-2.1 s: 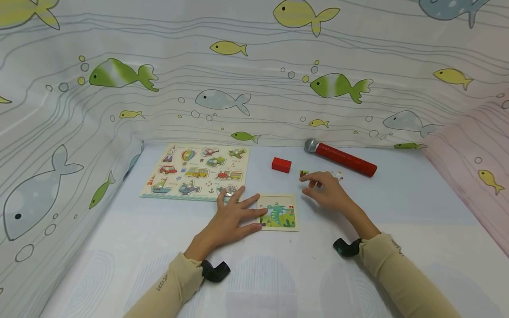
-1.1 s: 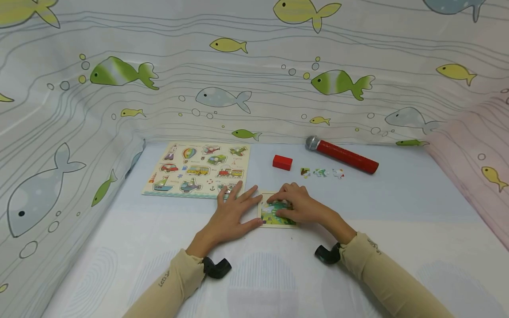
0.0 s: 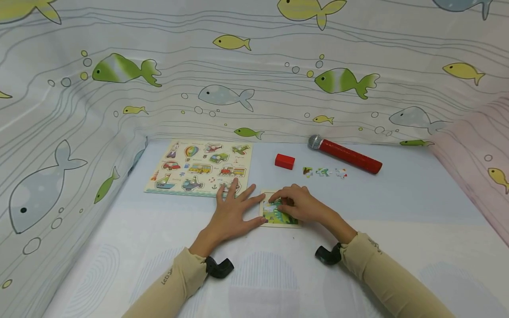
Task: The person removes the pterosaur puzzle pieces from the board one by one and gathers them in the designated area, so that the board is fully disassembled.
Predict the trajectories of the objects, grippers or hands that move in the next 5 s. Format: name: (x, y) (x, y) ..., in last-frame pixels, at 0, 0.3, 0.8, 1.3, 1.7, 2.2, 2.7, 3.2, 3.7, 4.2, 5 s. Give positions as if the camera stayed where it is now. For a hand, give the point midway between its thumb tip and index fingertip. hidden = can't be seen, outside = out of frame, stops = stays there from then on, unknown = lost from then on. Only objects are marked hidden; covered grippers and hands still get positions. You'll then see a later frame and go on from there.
pale blue and white jigsaw piece: (270, 208) (270, 208) (270, 208) (270, 207) (270, 206) (280, 197) (301, 188) (309, 184) stops
right hand: (269, 206) (269, 206) (269, 206) (268, 206) (267, 204) (279, 194) (301, 186) (308, 181) (308, 187) (308, 186) unknown

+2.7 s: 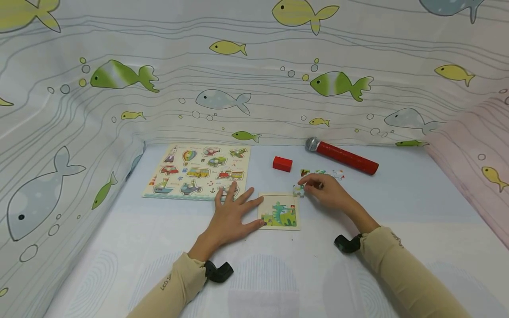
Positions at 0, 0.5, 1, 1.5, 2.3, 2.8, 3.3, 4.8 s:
pale blue and white jigsaw piece: (298, 190) (306, 186) stops

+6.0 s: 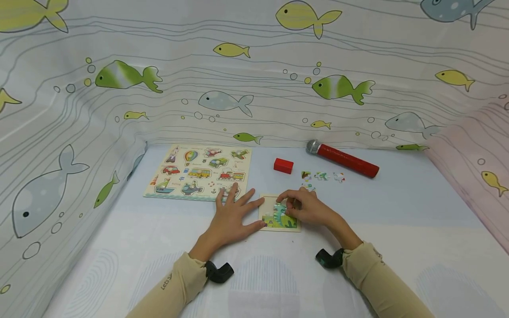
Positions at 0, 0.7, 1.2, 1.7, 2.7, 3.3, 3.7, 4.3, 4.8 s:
teal pterosaur body jigsaw piece: (280, 210) (280, 211) (280, 211) (279, 211) (279, 210) (302, 195) (319, 190) stops
right hand: (277, 208) (275, 212) (275, 212) (275, 209) (277, 204) (300, 189) (318, 183) (323, 182) (318, 190)

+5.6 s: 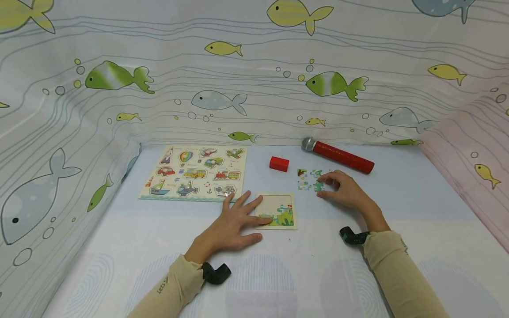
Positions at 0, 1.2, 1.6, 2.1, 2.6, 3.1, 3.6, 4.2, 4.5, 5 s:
jigsaw piece with teal, green and red details: (286, 209) (286, 209) (286, 209) (285, 210) (285, 209) (285, 207) (303, 190) (327, 185) (331, 186) (336, 186)
right hand: (315, 188) (287, 204) (281, 213) (281, 213) (281, 212) (281, 208) (300, 193) (323, 185) (328, 186) (334, 187)

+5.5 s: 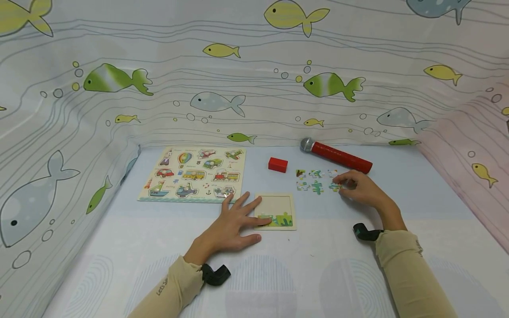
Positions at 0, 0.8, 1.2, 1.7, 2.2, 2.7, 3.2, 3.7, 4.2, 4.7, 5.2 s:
right hand: (334, 187) (317, 188) (301, 194) (277, 212) (267, 220) (263, 219) stops

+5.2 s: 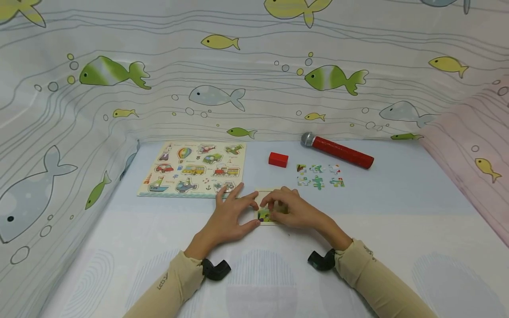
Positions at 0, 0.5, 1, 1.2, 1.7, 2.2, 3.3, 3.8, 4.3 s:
green corner jigsaw piece with dark spot: (264, 215) (265, 215) (280, 199) (291, 195) (303, 195) (304, 197) (304, 196) hidden hidden
right hand: (261, 212) (261, 209) (277, 193) (287, 189) (300, 191) (299, 195) (293, 200) (278, 210) (275, 216)

